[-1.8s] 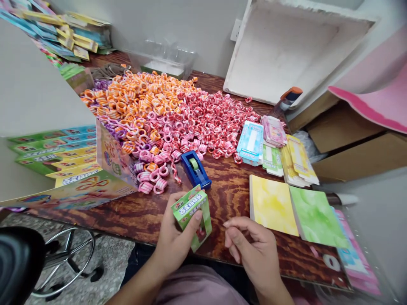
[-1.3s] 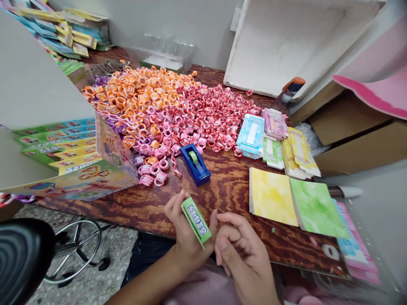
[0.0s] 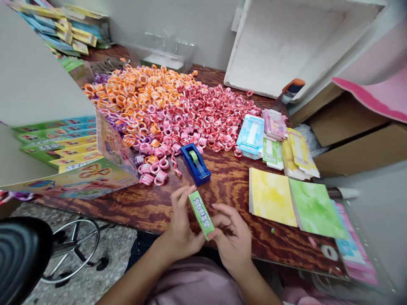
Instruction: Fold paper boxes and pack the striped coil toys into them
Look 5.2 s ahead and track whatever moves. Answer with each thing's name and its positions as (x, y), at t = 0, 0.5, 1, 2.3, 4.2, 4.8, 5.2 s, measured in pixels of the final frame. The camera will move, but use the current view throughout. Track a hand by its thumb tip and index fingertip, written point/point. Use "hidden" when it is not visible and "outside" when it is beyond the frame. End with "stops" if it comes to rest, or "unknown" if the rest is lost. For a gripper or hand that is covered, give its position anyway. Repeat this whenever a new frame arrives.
green toy box with window: (201, 214) (196, 213) (162, 230) outside hidden hidden hidden
left hand: (212, 226)/(193, 189) (213, 241)/(198, 190) (135, 211)/(175, 206) (43, 202)/(22, 189) (91, 183)/(65, 173) (106, 186)/(91, 181) (104, 185)/(97, 186)
right hand: (208, 227)/(212, 209) (210, 232)/(193, 209) (161, 235)/(165, 200) outside (23, 195)/(26, 192) unknown

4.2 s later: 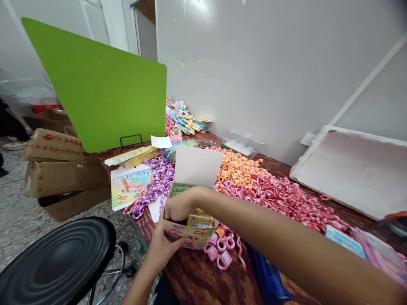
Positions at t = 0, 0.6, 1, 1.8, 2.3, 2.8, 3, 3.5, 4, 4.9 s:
left hand: (188, 232)/(176, 213) (189, 237)/(180, 225) (188, 236)/(181, 232) unknown

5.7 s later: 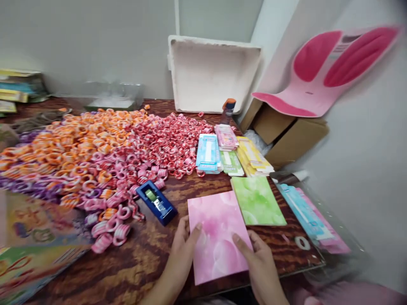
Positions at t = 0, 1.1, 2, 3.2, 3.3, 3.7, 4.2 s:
stack of pink paper cards: (219, 236) (204, 247) (202, 277) (202, 277) (202, 277) (202, 277) (219, 287)
thin bunch of pink paper sheets: hidden hidden (186, 227) (206, 236) (205, 235) (207, 231) (199, 245)
left hand: (198, 219)/(199, 217) (194, 287)/(205, 264) (167, 253)/(167, 260) (187, 257)/(186, 245) (189, 257)/(188, 246) (196, 254)/(193, 237) (185, 270)/(180, 264)
right hand: (234, 235)/(233, 235) (227, 273)/(222, 265) (216, 279)/(212, 254) (231, 261)/(226, 242) (231, 258)/(225, 242) (239, 241)/(235, 236) (229, 257)/(239, 236)

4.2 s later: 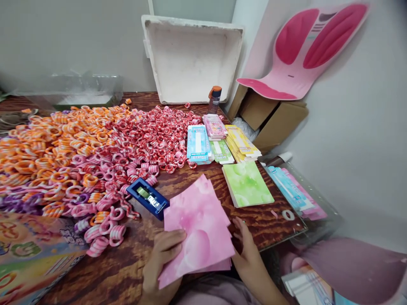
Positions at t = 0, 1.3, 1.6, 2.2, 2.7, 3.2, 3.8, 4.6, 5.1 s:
stack of pink paper cards: (219, 265) (250, 184) stops
thin bunch of pink paper sheets: (196, 231) hidden hidden (180, 233) (180, 228) (187, 238) (202, 244) (195, 230) (195, 231)
right hand: (226, 238)/(234, 218) (256, 178)/(258, 173) (221, 225)/(224, 199) (192, 229)/(192, 223) (195, 231)/(192, 228) (202, 250)/(192, 248) (213, 257)/(206, 252) (212, 239)/(214, 232) (209, 234)/(210, 223)

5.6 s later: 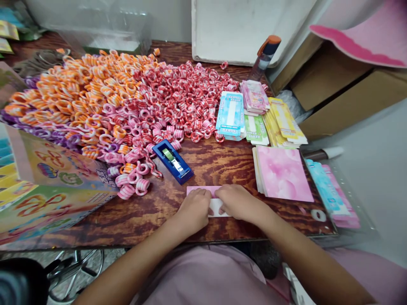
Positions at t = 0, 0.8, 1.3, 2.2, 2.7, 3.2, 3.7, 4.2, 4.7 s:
left hand: (205, 209)/(209, 205) (208, 217)/(210, 223) (205, 232)/(212, 217) (198, 200)/(205, 203) (212, 220)/(210, 213) (206, 210)/(206, 210) (201, 221)/(208, 217) (205, 222)/(212, 210) (203, 226)/(208, 220)
right hand: (221, 208)/(220, 204) (230, 225)/(220, 218) (226, 225)/(220, 217) (223, 201)/(222, 205) (224, 213)/(218, 209) (227, 210)/(220, 205) (237, 218)/(223, 211) (229, 221)/(223, 211) (231, 224)/(223, 218)

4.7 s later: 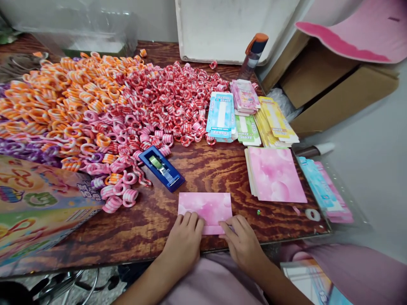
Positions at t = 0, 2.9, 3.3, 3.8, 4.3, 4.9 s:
thin bunch of pink paper sheets: (205, 213) (214, 215) (211, 222) (213, 222) (209, 216) (215, 231)
left hand: (196, 234)/(202, 227) (204, 207)/(202, 206) (197, 206)/(199, 205) (200, 209)/(202, 211) (195, 206)/(196, 200) (202, 224)/(201, 225)
right hand: (225, 231)/(217, 225) (225, 199)/(213, 203) (222, 200)/(218, 205) (224, 205)/(214, 205) (219, 198)/(217, 200) (223, 219)/(215, 213)

